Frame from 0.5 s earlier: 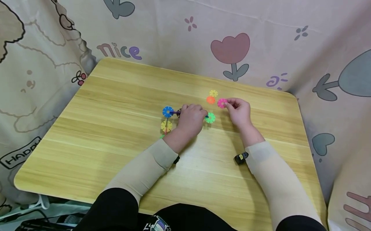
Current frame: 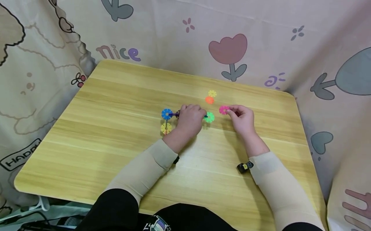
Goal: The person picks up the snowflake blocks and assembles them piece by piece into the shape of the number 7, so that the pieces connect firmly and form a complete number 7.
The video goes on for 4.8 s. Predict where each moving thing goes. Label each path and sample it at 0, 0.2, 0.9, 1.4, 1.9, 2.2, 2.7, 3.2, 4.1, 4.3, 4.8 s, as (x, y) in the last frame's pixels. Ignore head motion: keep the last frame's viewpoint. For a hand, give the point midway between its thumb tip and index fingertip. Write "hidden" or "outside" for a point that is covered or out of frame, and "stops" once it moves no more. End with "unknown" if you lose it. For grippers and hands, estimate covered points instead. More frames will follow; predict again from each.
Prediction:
pink snowflake block: (224, 110) (223, 113) (220, 118) (220, 118) (219, 118) (218, 117) (212, 114) (209, 115) stops
left hand: (200, 116) (200, 116) (200, 116) (202, 115) (203, 115) (203, 114) (207, 112) (203, 112) (201, 114) stops
right hand: (225, 109) (224, 112) (220, 117) (220, 117) (219, 119) (218, 118) (211, 115) (210, 115) (211, 101) (210, 100) (208, 99)

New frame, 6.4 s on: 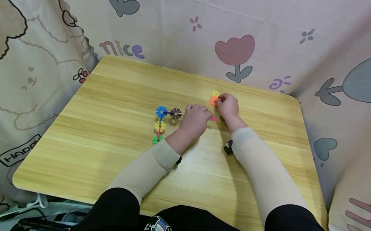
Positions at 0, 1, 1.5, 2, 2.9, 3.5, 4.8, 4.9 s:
orange snowflake block: (214, 101) (225, 105) (227, 110) (224, 116) (221, 118) (220, 117) stops
right hand: (215, 99) (226, 104) (229, 110) (225, 114) (221, 116) (221, 116) (222, 111) (222, 109)

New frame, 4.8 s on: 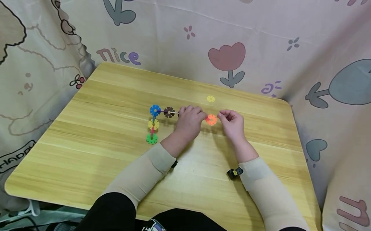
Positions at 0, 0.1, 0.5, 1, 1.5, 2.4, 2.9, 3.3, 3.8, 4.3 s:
yellow snowflake block: (210, 99) (210, 99) (210, 99) (210, 99) (210, 99) (209, 98) (209, 99) (212, 102) (213, 106) (215, 111)
right hand: (216, 114) (216, 112) (217, 107) (215, 103) (213, 100) (208, 100) (208, 99) (212, 102) (214, 104) (216, 109)

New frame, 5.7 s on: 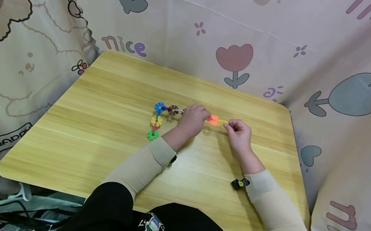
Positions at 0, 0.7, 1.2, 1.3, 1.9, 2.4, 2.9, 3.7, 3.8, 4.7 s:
multicolored snowflake block chain: (173, 110) (174, 109) (180, 110) (181, 110) (205, 123) (210, 131) (202, 120) (212, 121) (212, 122) (226, 126)
pink snowflake block: (209, 119) (211, 120) (215, 127) (217, 127) (225, 136) hidden hidden hidden hidden (220, 163)
orange snowflake block: (214, 120) (216, 122) (221, 129) (222, 130) (231, 140) hidden hidden (222, 172) (223, 173) (219, 170)
yellow snowflake block: (223, 122) (225, 124) (231, 133) (233, 134) hidden hidden hidden (226, 182) (228, 183) (217, 180)
left hand: (205, 118) (207, 118) (212, 124) (213, 123) (199, 120) (203, 126) (179, 114) (192, 106) (192, 106) (202, 106)
right hand: (224, 124) (224, 127) (221, 130) (223, 131) (231, 141) (222, 147) (225, 149) (214, 152) (216, 151) (222, 152)

